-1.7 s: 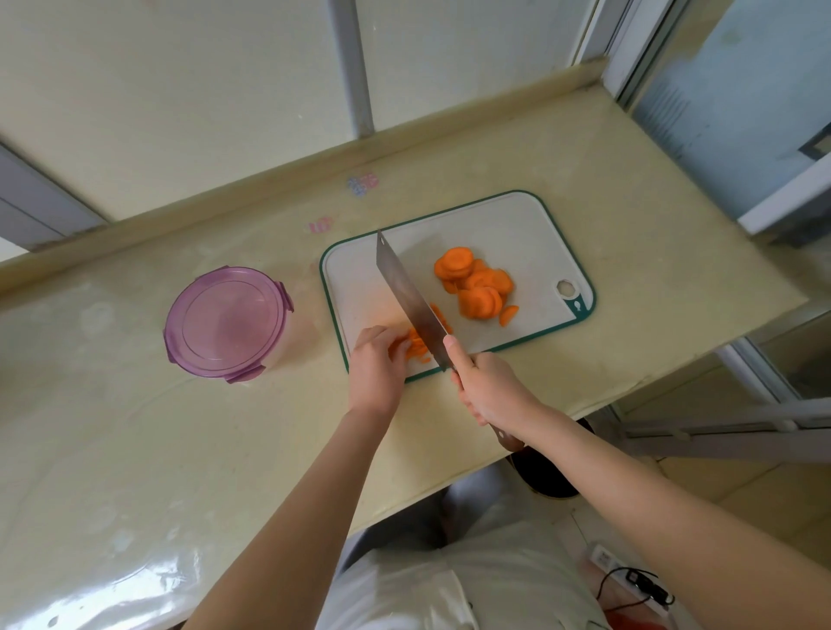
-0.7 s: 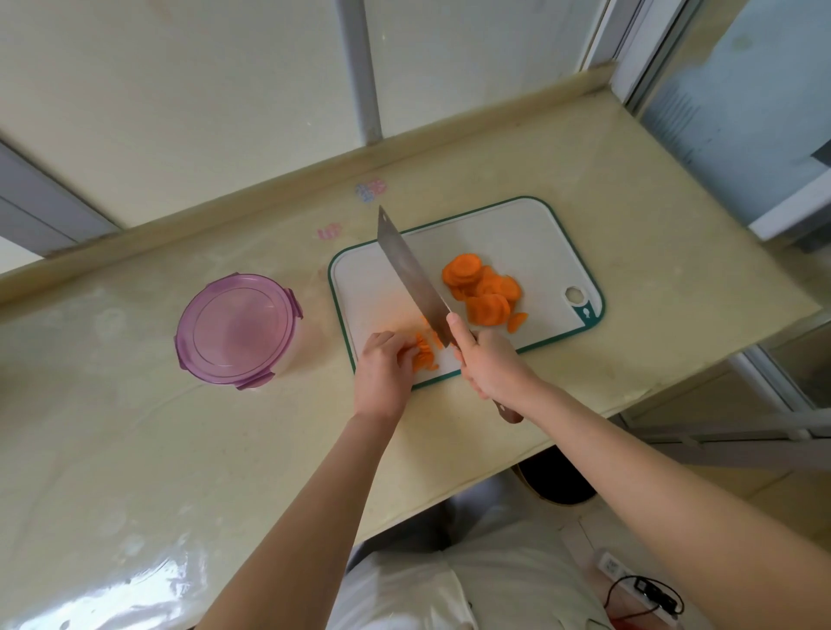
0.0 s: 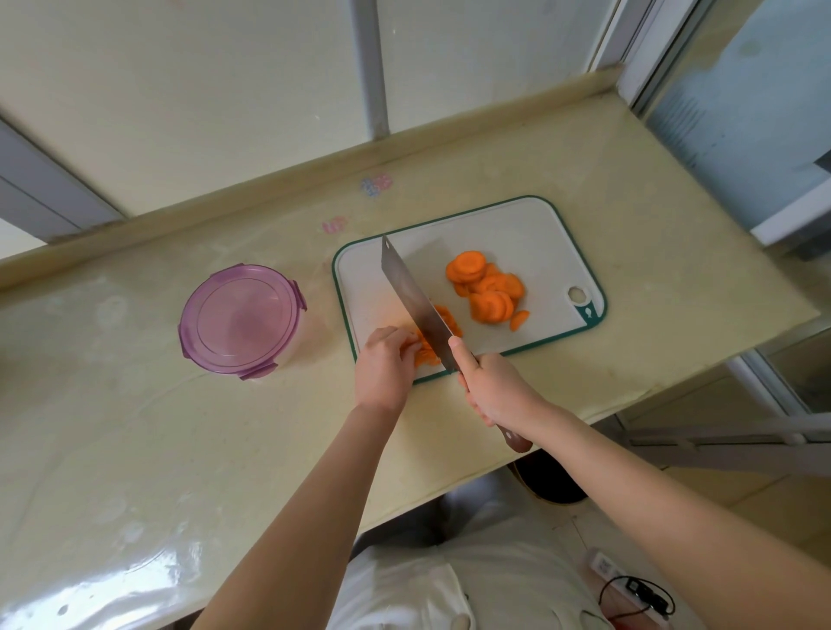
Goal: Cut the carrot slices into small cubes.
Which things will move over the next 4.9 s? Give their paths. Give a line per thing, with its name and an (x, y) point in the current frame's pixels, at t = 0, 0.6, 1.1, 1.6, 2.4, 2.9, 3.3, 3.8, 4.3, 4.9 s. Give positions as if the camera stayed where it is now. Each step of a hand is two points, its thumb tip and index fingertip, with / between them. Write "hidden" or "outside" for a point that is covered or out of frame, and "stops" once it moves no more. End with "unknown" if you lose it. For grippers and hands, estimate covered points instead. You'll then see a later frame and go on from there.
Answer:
cleaver with wooden handle: (432, 327) (435, 316) (443, 316) (448, 315) (441, 312) (440, 321) (443, 312) (446, 319) (430, 320) (437, 313)
pile of chopped carrot strips and cubes: (427, 346) (426, 345) (418, 342) (420, 339) (433, 334) (435, 332) (434, 336) (434, 338) (439, 329) (428, 339)
left hand: (412, 344)/(414, 343) (415, 345)/(417, 343) (420, 354)/(410, 327) (409, 348)/(409, 322) (428, 346)/(421, 327) (425, 347)/(423, 343) (426, 347)/(423, 341) (425, 343)/(423, 338) (422, 345)/(422, 341) (434, 350)/(426, 333)
right hand: (449, 337)/(465, 387) (456, 323)/(473, 369) (459, 322)/(476, 368) (462, 324)/(484, 373) (458, 325)/(479, 375) (454, 334)/(477, 384) (460, 322)/(476, 371) (463, 325)/(480, 374) (443, 334)/(464, 384) (455, 320)/(473, 365)

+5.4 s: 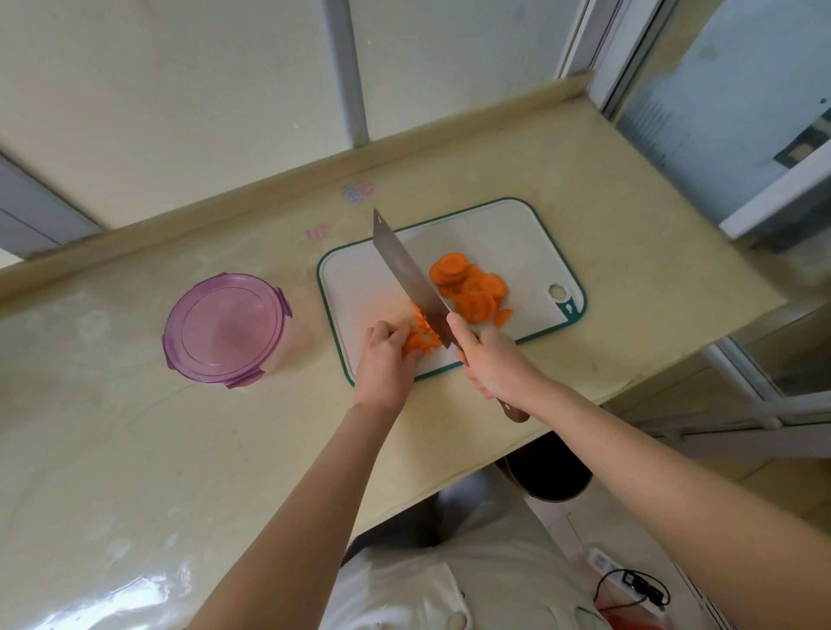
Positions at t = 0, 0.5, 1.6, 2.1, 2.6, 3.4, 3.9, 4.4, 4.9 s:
cleaver with wooden handle: (432, 307) (421, 325) (428, 309) (419, 317) (427, 305) (420, 318) (423, 309) (419, 312) (417, 322)
left hand: (417, 345)/(412, 335) (407, 345)/(408, 340) (407, 350)/(407, 347) (407, 347)/(405, 345) (408, 346)/(411, 333) (408, 342)/(409, 341) (405, 347)/(410, 336) (406, 339)/(396, 326) (399, 342)/(402, 341)
right hand: (447, 312)/(464, 358) (438, 333)/(460, 382) (445, 321)/(464, 370) (434, 333)/(460, 377) (445, 318)/(467, 362) (433, 330)/(463, 374) (442, 315)/(463, 356) (439, 322)/(461, 370) (434, 332)/(461, 379)

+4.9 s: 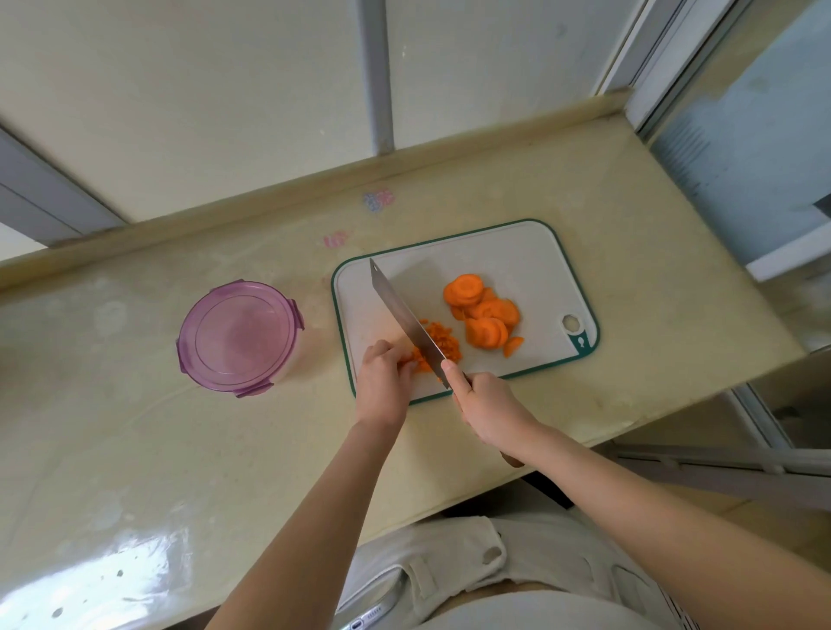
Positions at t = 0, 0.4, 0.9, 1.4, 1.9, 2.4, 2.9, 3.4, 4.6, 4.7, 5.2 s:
cleaver with wooden handle: (427, 348) (421, 344) (442, 335) (441, 341) (432, 341) (440, 335) (438, 346) (433, 346) (433, 352) (430, 352) (431, 344)
left hand: (407, 361)/(410, 360) (409, 360)/(408, 359) (423, 359)/(430, 354) (423, 361)/(427, 359) (420, 363)/(423, 359) (425, 363)/(426, 360) (423, 362)/(422, 360) (419, 363)/(420, 360) (413, 366)/(416, 363) stops
right hand: (442, 360)/(465, 410) (436, 360)/(459, 406) (458, 347)/(478, 394) (457, 355)/(478, 405) (445, 356)/(469, 402) (454, 348)/(472, 398) (455, 358)/(475, 408) (446, 360)/(473, 405) (446, 365)/(468, 414) (443, 367)/(467, 414) (447, 355)/(469, 403)

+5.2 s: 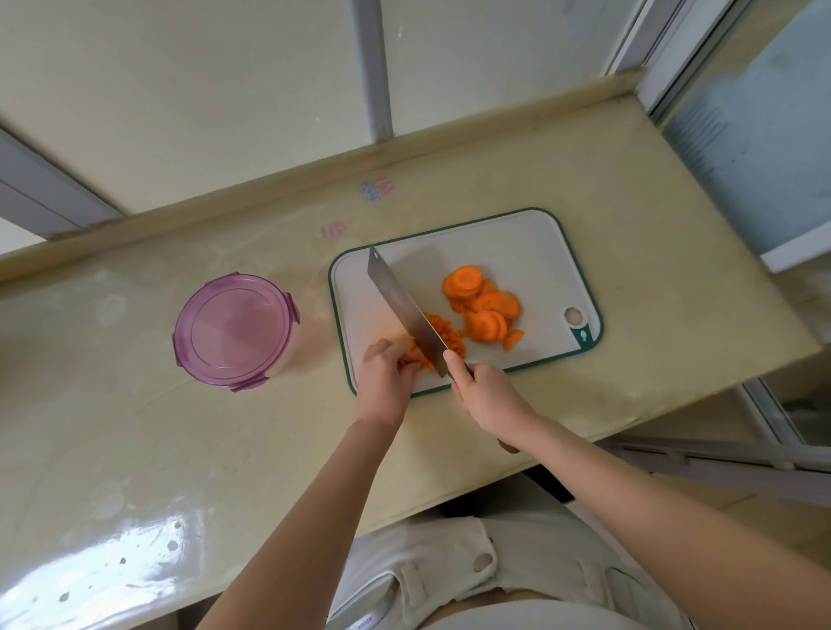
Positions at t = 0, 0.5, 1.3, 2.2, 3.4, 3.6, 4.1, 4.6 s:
cleaver with wooden handle: (427, 338) (436, 333) (446, 328) (445, 339) (434, 330) (434, 333) (421, 341) (429, 328)
pile of chopped carrot strips and cubes: (435, 343) (422, 356) (427, 349) (423, 355) (426, 352) (427, 351) (440, 341) (438, 342)
left hand: (414, 364)/(417, 360) (401, 352)/(399, 333) (408, 336)/(406, 337) (402, 360)/(402, 343) (416, 355)/(411, 364) (419, 357)/(415, 357) (411, 359)/(409, 359) (412, 363)/(415, 351)
right hand: (444, 350)/(465, 398) (453, 346)/(474, 394) (461, 338)/(480, 383) (459, 353)/(481, 405) (448, 342)/(467, 394) (450, 347)/(469, 399) (438, 358)/(464, 406) (447, 339)/(468, 390)

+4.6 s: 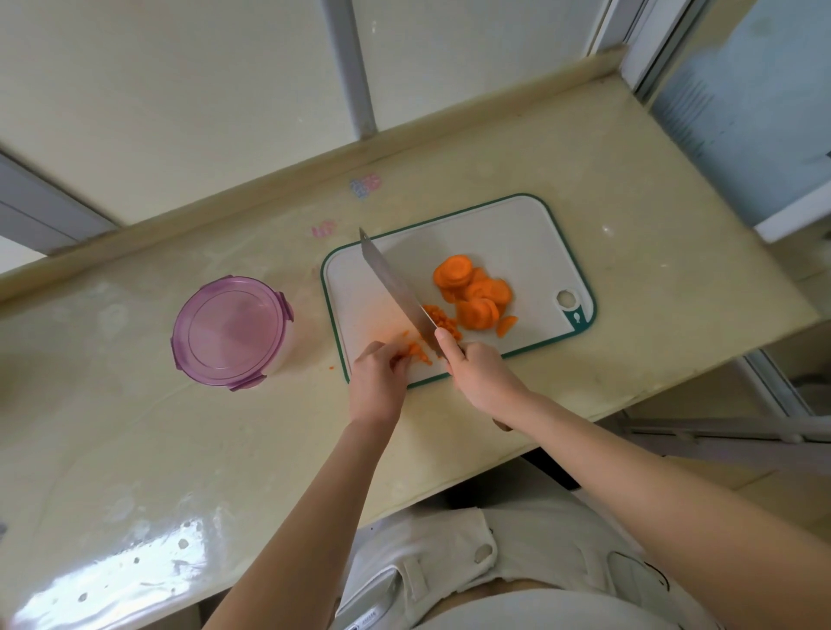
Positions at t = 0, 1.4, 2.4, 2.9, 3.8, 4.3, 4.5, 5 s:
cleaver with wooden handle: (419, 318) (420, 318) (399, 326) (409, 328) (414, 312) (453, 301) (456, 297) (456, 310)
left hand: (407, 354)/(409, 342) (403, 358)/(404, 346) (399, 361)/(402, 359) (405, 356)/(401, 359) (402, 353)/(404, 342) (424, 345)/(405, 310) (433, 332)/(422, 294) (383, 308)/(400, 298)
right hand: (438, 328)/(461, 377) (439, 328)/(457, 377) (418, 336)/(448, 378) (430, 337)/(447, 385) (435, 320)/(449, 367) (475, 297)/(471, 349) (480, 296)/(476, 348) (477, 323)/(505, 367)

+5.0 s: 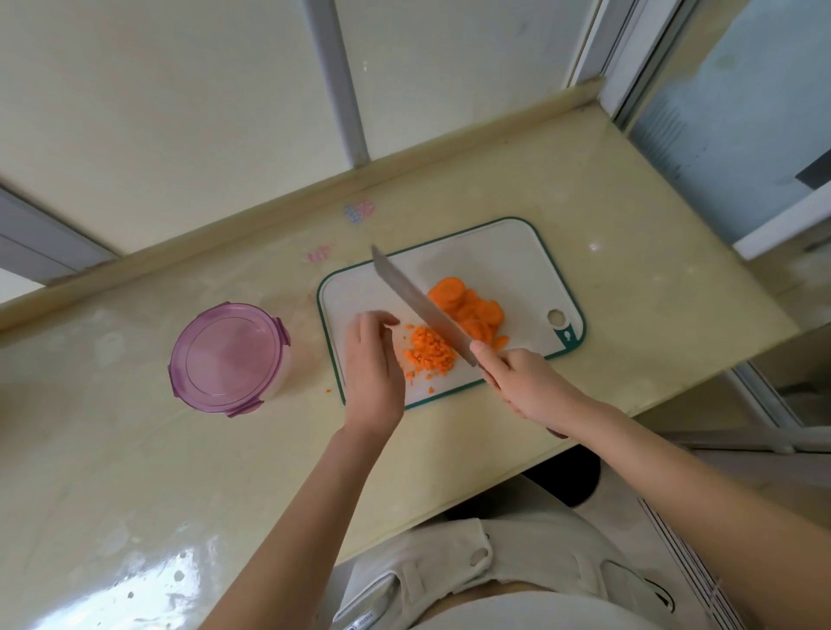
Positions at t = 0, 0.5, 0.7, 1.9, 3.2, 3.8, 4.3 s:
cleaver with wooden handle: (449, 333) (427, 389) (434, 391) (526, 317) (526, 326) (424, 367) (409, 363)
small bunch of carrot slices: (476, 333) (476, 333) (476, 333) (474, 332) (481, 337) (339, 341) (341, 360)
stack of round carrot slices: (478, 329) (478, 329) (478, 329) (478, 323) (500, 309) stops
left hand: (378, 332)/(395, 322) (468, 399)/(480, 362) (456, 385)/(468, 352) (500, 350)/(480, 320) (494, 347)/(489, 342) (348, 330)/(342, 331) (351, 348)/(346, 349)
right hand: (470, 344)/(498, 387) (458, 413)/(485, 399) (456, 415)/(495, 407) (534, 343)/(548, 393) (534, 353)/(544, 400) (436, 380)/(453, 424) (428, 370)/(444, 411)

